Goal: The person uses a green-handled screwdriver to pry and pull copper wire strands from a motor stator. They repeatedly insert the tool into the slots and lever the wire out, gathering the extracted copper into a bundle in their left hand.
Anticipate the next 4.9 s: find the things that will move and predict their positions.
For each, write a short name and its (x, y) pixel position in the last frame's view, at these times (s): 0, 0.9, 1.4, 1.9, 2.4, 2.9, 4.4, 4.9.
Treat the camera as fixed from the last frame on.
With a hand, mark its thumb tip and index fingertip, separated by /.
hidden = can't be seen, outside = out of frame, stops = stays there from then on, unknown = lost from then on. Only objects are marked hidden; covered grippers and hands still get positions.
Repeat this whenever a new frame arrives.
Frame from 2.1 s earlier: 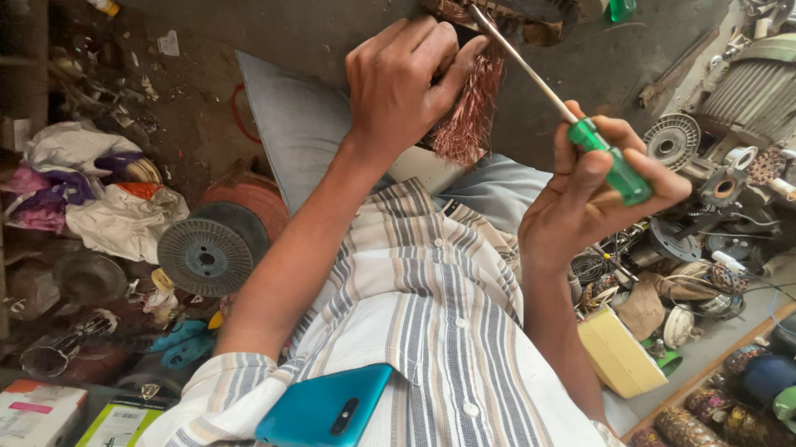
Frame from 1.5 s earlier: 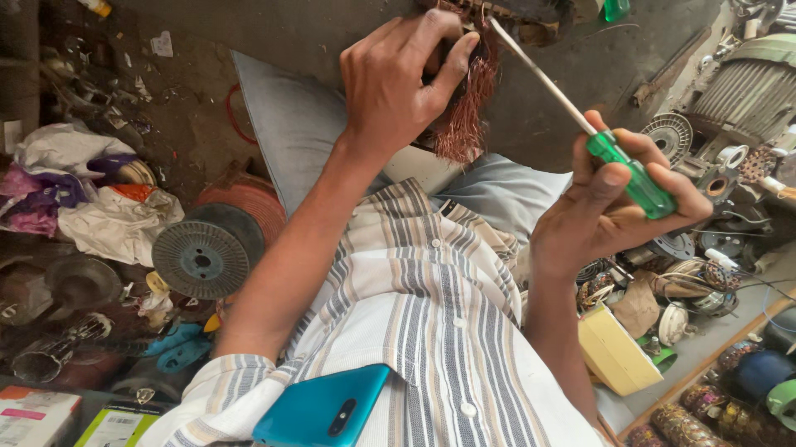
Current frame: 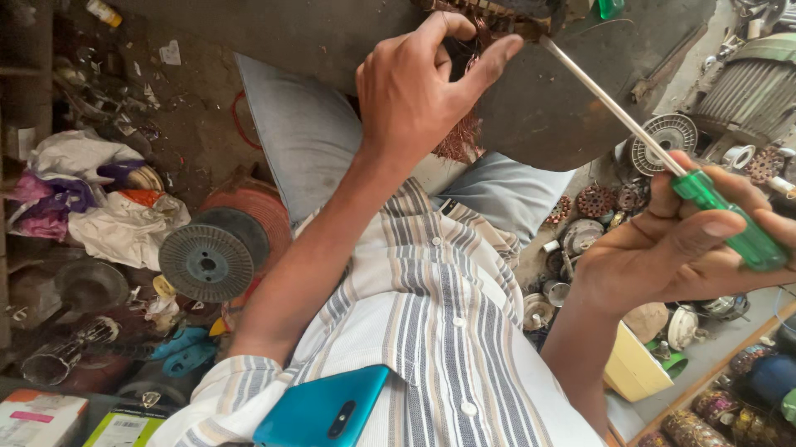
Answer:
green-handled screwdriver: (674, 169) (643, 163) (626, 159) (626, 132) (592, 117) (587, 108) (630, 170) (636, 138)
copper wire bundle: (460, 124) (469, 129) (461, 124) (479, 72) (470, 89) (464, 98) (464, 127) (479, 76)
left hand: (506, 50)/(465, 37) (496, 17)/(471, 36) (482, 37)/(468, 47) (495, 154)/(506, 117) (465, 153)/(484, 118) (435, 130)/(458, 96) (479, 79)/(456, 79) (479, 121)/(469, 114)
right hand: (713, 223)/(766, 208) (677, 202)/(716, 202) (658, 196)/(697, 194) (664, 170)/(697, 171) (625, 151)/(670, 155) (627, 135)/(652, 137) (693, 197)/(709, 186) (674, 172)/(725, 169)

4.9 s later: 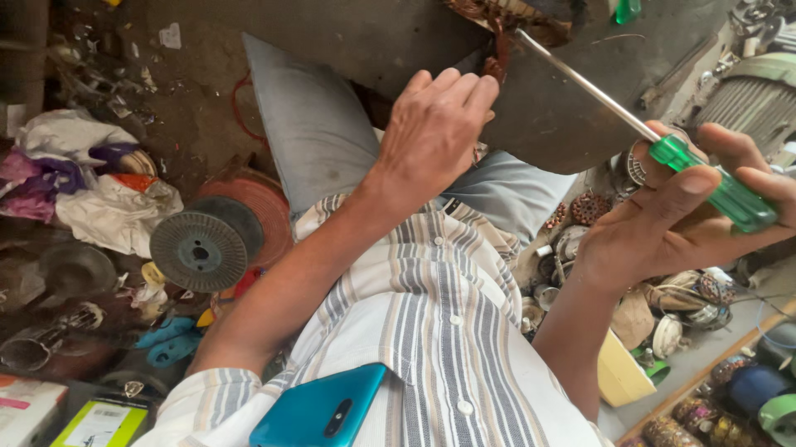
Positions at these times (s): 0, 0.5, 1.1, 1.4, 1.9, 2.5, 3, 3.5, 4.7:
green-handled screwdriver: (654, 139) (599, 106) (615, 114) (613, 119) (547, 118) (542, 91) (583, 122) (584, 119) (575, 122)
copper wire bundle: (495, 68) (476, 106) (478, 107) (476, 107) (477, 99) (478, 107) (473, 104) stops
left hand: (491, 114)/(482, 106) (472, 49)/(468, 40) (484, 57)/(482, 30) (481, 53)/(488, 24) (482, 51)/(495, 18) (485, 46)/(490, 29) (480, 47)/(485, 22) (479, 53)/(492, 24) (486, 51)/(487, 23)
right hand: (691, 175)/(740, 175) (631, 130)/(679, 137) (657, 141)/(690, 146) (646, 136)/(680, 146) (560, 142)/(565, 124) (559, 121)/(571, 117) (602, 155)/(612, 137) (603, 147)/(613, 125) (596, 152)/(606, 137)

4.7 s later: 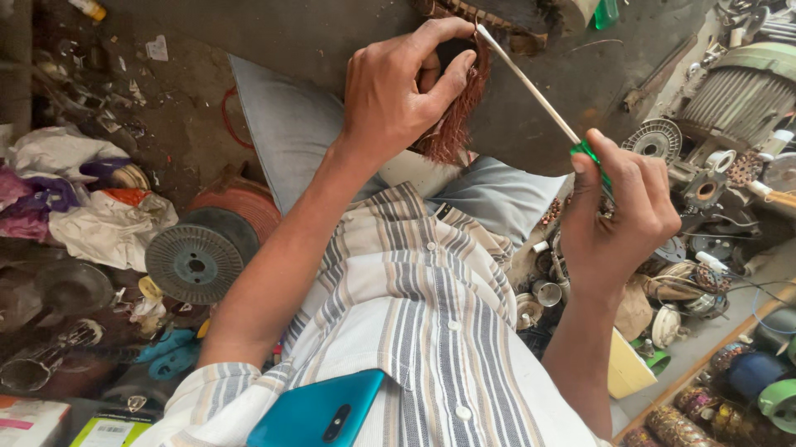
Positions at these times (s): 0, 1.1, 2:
green-handled screwdriver: (562, 125) (575, 110) (575, 108)
right hand: (584, 155)/(593, 140) (614, 146)/(612, 123) (614, 147)/(609, 124)

